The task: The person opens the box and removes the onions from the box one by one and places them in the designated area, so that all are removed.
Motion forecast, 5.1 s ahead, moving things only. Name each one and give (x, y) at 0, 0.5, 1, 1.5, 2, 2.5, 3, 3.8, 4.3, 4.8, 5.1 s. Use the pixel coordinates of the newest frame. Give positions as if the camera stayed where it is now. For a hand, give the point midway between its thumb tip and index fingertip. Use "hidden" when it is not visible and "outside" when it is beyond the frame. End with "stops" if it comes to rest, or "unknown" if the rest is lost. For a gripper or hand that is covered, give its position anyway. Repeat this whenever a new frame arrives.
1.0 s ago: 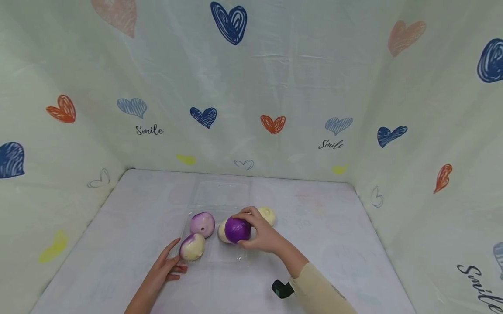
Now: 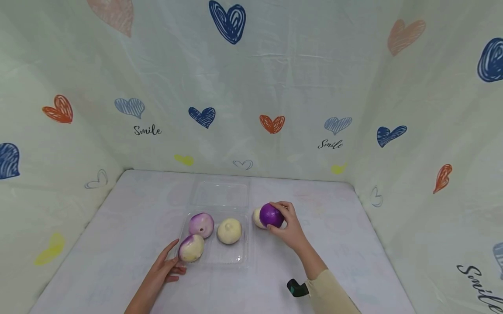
dark purple onion: (272, 215) (284, 214) (287, 217) (286, 217) (281, 217) stops
right hand: (266, 217) (278, 215) (283, 217) (281, 217) (277, 217) (276, 218) (266, 214) (233, 227) (227, 233) stops

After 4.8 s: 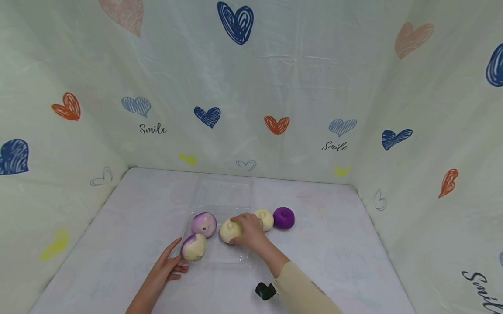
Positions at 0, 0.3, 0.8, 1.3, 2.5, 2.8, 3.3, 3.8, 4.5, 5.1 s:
white onion: (231, 231) (230, 232) (231, 232) (234, 226) (278, 210) (288, 211) (302, 212) (307, 215) (307, 219) (306, 220)
right hand: (228, 234) (226, 235) (227, 234) (231, 227) (277, 212) (287, 211) (301, 213) (307, 217) (308, 221) (306, 222)

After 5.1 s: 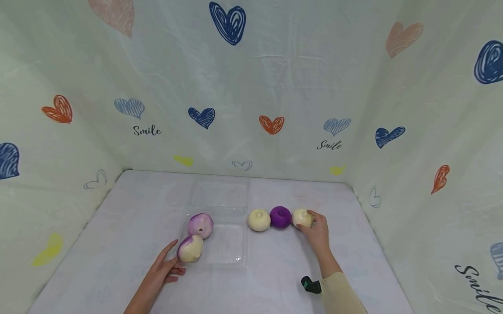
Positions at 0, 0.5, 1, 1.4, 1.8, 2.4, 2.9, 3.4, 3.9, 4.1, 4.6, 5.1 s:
right hand: (302, 221) (302, 220) (302, 220) (301, 214) (285, 210) (254, 216) (233, 222) (213, 228) (202, 228) (200, 227) (197, 227) (196, 226)

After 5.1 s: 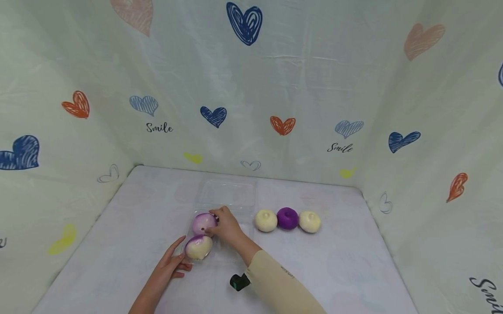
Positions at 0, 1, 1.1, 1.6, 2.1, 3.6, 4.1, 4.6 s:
light purple onion: (205, 225) (213, 225) (214, 224) (227, 221) (244, 219) (298, 220) (317, 220) (331, 224)
right hand: (204, 224) (212, 225) (214, 224) (225, 220) (242, 221) (294, 223) (313, 220) (329, 217)

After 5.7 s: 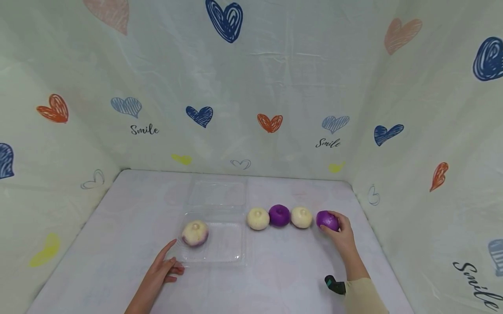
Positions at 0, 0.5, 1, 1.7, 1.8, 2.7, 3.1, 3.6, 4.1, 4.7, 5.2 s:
right hand: (325, 221) (324, 222) (324, 223) (322, 221) (322, 221) (313, 212) (294, 212) (270, 219) (251, 221) (229, 223) (212, 227)

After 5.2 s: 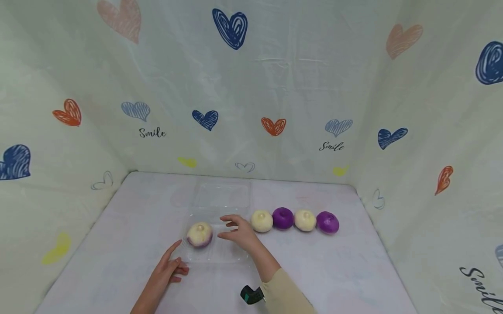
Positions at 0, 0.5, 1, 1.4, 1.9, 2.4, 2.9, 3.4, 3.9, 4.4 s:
white onion with purple patches: (200, 235) (200, 235) (200, 235) (200, 234) (200, 234) (202, 235) (211, 232) (223, 231) (247, 227) (270, 221)
right hand: (216, 229) (207, 233) (200, 235) (197, 234) (195, 235) (198, 235) (207, 233) (221, 232) (245, 229) (271, 223)

